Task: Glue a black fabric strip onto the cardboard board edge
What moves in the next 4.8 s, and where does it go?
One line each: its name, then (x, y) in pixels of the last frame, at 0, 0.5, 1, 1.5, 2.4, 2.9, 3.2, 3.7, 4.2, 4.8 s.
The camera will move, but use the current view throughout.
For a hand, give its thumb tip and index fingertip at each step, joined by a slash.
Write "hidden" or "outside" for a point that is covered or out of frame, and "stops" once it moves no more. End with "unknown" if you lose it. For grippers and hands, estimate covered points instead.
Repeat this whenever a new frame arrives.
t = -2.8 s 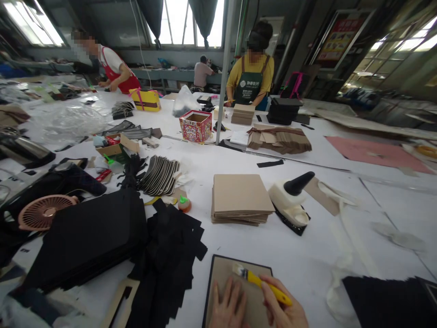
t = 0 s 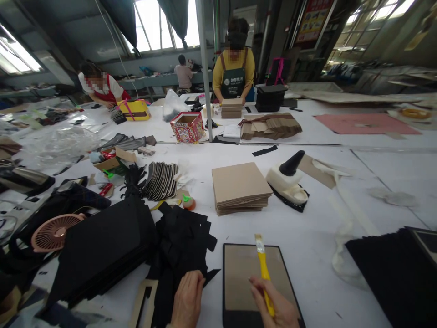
yellow-handled glue brush: (264, 270) (250, 259) (243, 260) (243, 264) (263, 261) (262, 257) (262, 255) (261, 252) (306, 266) (302, 250)
black fabric strip: (209, 277) (218, 277) (214, 285) (214, 281) (234, 279) (173, 242) hidden hidden hidden hidden
black fabric strip: hidden hidden hidden hidden hidden hidden hidden (230, 267) (255, 265) (253, 253)
left hand: (202, 281)/(203, 284) (209, 284)/(211, 283) (209, 279)/(204, 288) (212, 274)/(215, 283) (228, 277)/(227, 288) (177, 255)/(184, 251) (183, 242)/(188, 241) (224, 263)/(223, 273) (236, 257)/(231, 264) (231, 248)/(229, 256)
right hand: (252, 292)/(251, 289) (237, 281)/(239, 280) (224, 274)/(233, 278) (223, 273)/(233, 274) (240, 267)/(250, 271) unknown

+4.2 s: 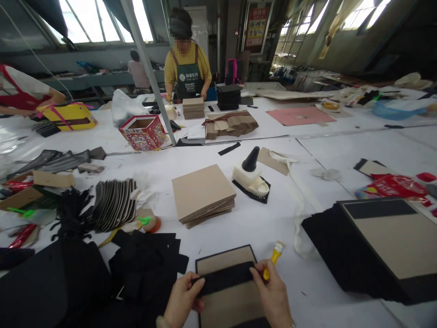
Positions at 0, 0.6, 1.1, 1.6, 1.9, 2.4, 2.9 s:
yellow-handled glue brush: (272, 261) (269, 244) (268, 242) (268, 243) (268, 242) (268, 242) (265, 241)
black fabric strip: (227, 278) (225, 263) (225, 261) (224, 260) (225, 260) (226, 260) (230, 259)
left hand: (206, 278)/(203, 284) (203, 265)/(201, 275) (202, 262)/(200, 276) (202, 261)/(199, 276) (202, 260)/(199, 275) (201, 261)/(199, 275) (204, 270)/(216, 258)
right hand: (252, 268)/(258, 273) (250, 252)/(255, 259) (249, 249)/(254, 256) (250, 248)/(254, 256) (249, 250)/(253, 256) (249, 251)/(253, 257) (251, 254)/(247, 249)

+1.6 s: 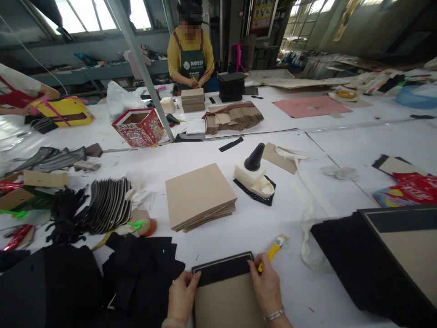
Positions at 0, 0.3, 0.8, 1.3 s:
left hand: (198, 271)/(195, 287) (198, 270)/(195, 286) (197, 270)/(195, 285) (200, 281)/(214, 267)
right hand: (251, 259)/(256, 267) (250, 261)/(255, 267) (250, 261)/(254, 268) (252, 265)/(248, 258)

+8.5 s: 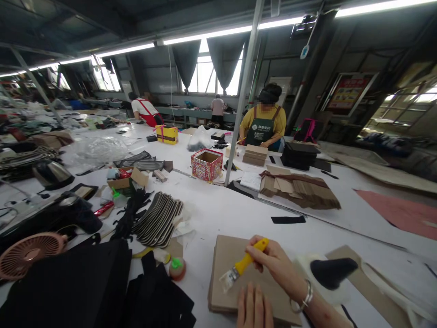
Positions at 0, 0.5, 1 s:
yellow-handled glue brush: (244, 263) (249, 236) (301, 261)
right hand: (248, 247)/(250, 255) (256, 223)/(255, 231) (300, 262)/(300, 269)

